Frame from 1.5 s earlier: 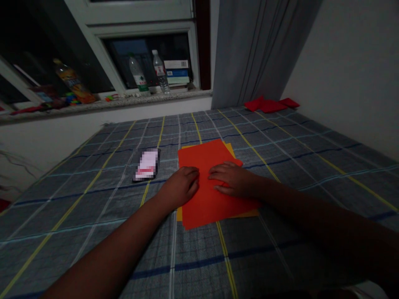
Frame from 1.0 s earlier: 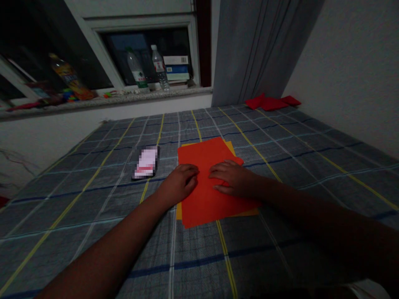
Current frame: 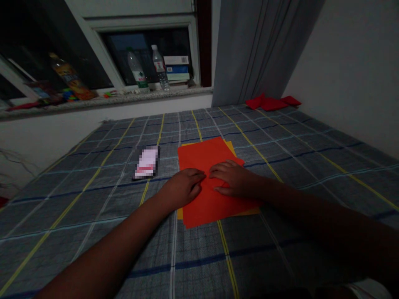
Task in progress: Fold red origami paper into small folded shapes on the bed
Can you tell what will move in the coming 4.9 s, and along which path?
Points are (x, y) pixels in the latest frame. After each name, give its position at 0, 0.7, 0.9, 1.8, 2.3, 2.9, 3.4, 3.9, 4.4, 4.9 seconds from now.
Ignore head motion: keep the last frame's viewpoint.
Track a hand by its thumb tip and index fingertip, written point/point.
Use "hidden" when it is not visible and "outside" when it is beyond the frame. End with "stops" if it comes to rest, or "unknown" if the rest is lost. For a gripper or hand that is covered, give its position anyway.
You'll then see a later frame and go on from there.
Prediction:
small folded red origami paper: (210, 173) (209, 173) (209, 173) (209, 173) (209, 173) (209, 172) (207, 176) (208, 173) (208, 166) (207, 164)
left hand: (199, 185)/(208, 178) (209, 185)/(207, 181) (211, 188)/(208, 178) (183, 171)/(188, 163) (186, 177)/(194, 170) (188, 177)/(195, 169) (205, 191)/(207, 184) (206, 190)/(206, 177) (197, 178)/(199, 176) (195, 176)/(196, 175)
right hand: (216, 190)/(209, 178) (215, 187)/(208, 178) (215, 188)/(210, 176) (216, 187)/(205, 181) (217, 187)/(207, 180) (217, 187)/(211, 177) (218, 193)/(209, 183) (221, 179)/(211, 181) (220, 176)/(214, 177) (221, 171)/(216, 172)

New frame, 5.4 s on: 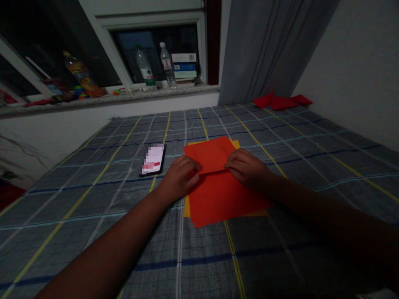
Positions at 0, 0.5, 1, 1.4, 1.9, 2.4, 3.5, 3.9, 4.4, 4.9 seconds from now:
small folded red origami paper: (213, 161) (213, 159) (213, 158) (212, 156) (213, 162) (211, 166) (212, 168) stops
left hand: (199, 174)/(201, 172) (201, 174)/(201, 173) (202, 174)/(202, 173) (201, 173)/(203, 172) (200, 178)/(203, 176) (201, 186)/(209, 186) (200, 189)/(209, 190) (200, 191)/(210, 193) (201, 193)/(212, 195) (201, 193)/(211, 196)
right hand: (230, 167)/(224, 169) (230, 167)/(222, 168) (231, 166)/(223, 166) (231, 166)/(225, 165) (228, 174)/(226, 176) (227, 177)/(220, 176) (229, 184)/(218, 170) (228, 176)/(219, 171) (226, 179)/(222, 180) (223, 162)/(217, 162)

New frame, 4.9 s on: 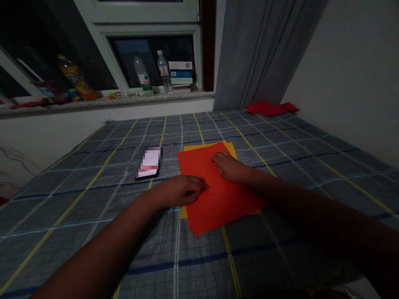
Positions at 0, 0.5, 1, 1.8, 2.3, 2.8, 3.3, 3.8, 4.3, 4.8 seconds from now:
left hand: (198, 195)/(207, 198) (201, 184)/(208, 184) (204, 194)/(210, 188) (203, 196)/(211, 187) (202, 196)/(210, 188) (213, 197)/(204, 183) (213, 199)/(206, 180) (206, 192)/(205, 178) (202, 196)/(205, 175) (201, 185)/(197, 171)
right hand: (219, 165)/(213, 165) (218, 166)/(213, 162) (225, 178)/(214, 164) (225, 183)/(213, 168) (229, 198)/(215, 168) (221, 192)/(215, 196) (235, 170)/(229, 172) (222, 190)/(216, 188) (220, 190)/(214, 184) (230, 176)/(225, 172)

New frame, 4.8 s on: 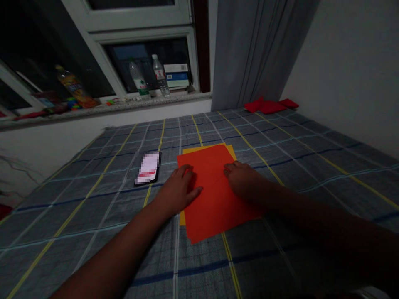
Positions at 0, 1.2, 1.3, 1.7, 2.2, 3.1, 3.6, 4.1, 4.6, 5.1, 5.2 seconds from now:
left hand: (201, 188)/(196, 174) (212, 204)/(213, 189) (207, 196)/(211, 183) (203, 196)/(208, 188) (202, 188)/(207, 186) (208, 187)/(209, 184) (209, 190)/(208, 181) stops
right hand: (230, 177)/(225, 174) (229, 171)/(219, 171) (229, 169)/(222, 169) (229, 176)/(220, 173) (226, 183)/(225, 189) (214, 179)/(213, 174) (214, 185)/(207, 178) (216, 191)/(208, 179) (215, 191)/(207, 177) stops

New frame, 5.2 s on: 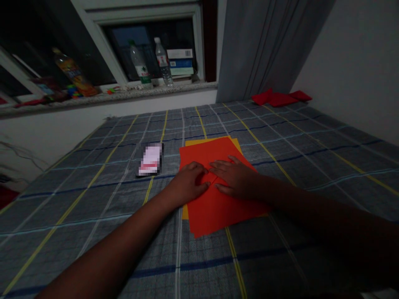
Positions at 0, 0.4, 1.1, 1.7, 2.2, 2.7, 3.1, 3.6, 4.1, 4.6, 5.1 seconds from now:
left hand: (209, 183)/(209, 174) (209, 187)/(212, 167) (206, 180)/(211, 168) (209, 184)/(210, 165) (208, 186)/(210, 164) (210, 185)/(210, 164) (207, 178)/(209, 165) (203, 178)/(208, 165) (204, 183)/(211, 169) (206, 181)/(207, 168) (208, 184)/(207, 169)
right hand: (218, 186)/(209, 170) (216, 186)/(210, 169) (216, 186)/(208, 167) (217, 187)/(210, 173) (220, 195)/(213, 189) (233, 168)/(231, 167) (220, 164)/(219, 165) (208, 178)/(214, 167) (216, 181)/(214, 170) (214, 186)/(212, 177) (227, 168)/(228, 169)

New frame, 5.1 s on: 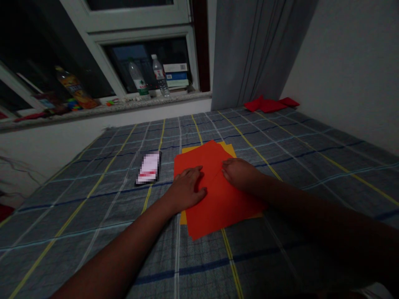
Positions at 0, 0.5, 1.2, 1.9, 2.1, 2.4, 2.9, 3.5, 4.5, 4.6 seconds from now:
left hand: (205, 189)/(204, 175) (205, 189)/(205, 173) (204, 189)/(204, 174) (202, 194)/(204, 176) (198, 192)/(203, 177) (193, 193)/(205, 188) (193, 187)/(199, 188) (200, 178)/(201, 171) (204, 188)/(201, 172) (204, 187)/(199, 171)
right hand: (223, 172)/(224, 174) (212, 190)/(212, 189) (212, 193)/(211, 190) (226, 167)/(228, 166) (224, 166)/(222, 154) (212, 185)/(205, 180) (209, 190)/(206, 179) (208, 192)/(207, 181) (212, 184)/(207, 179) (212, 185)/(208, 180)

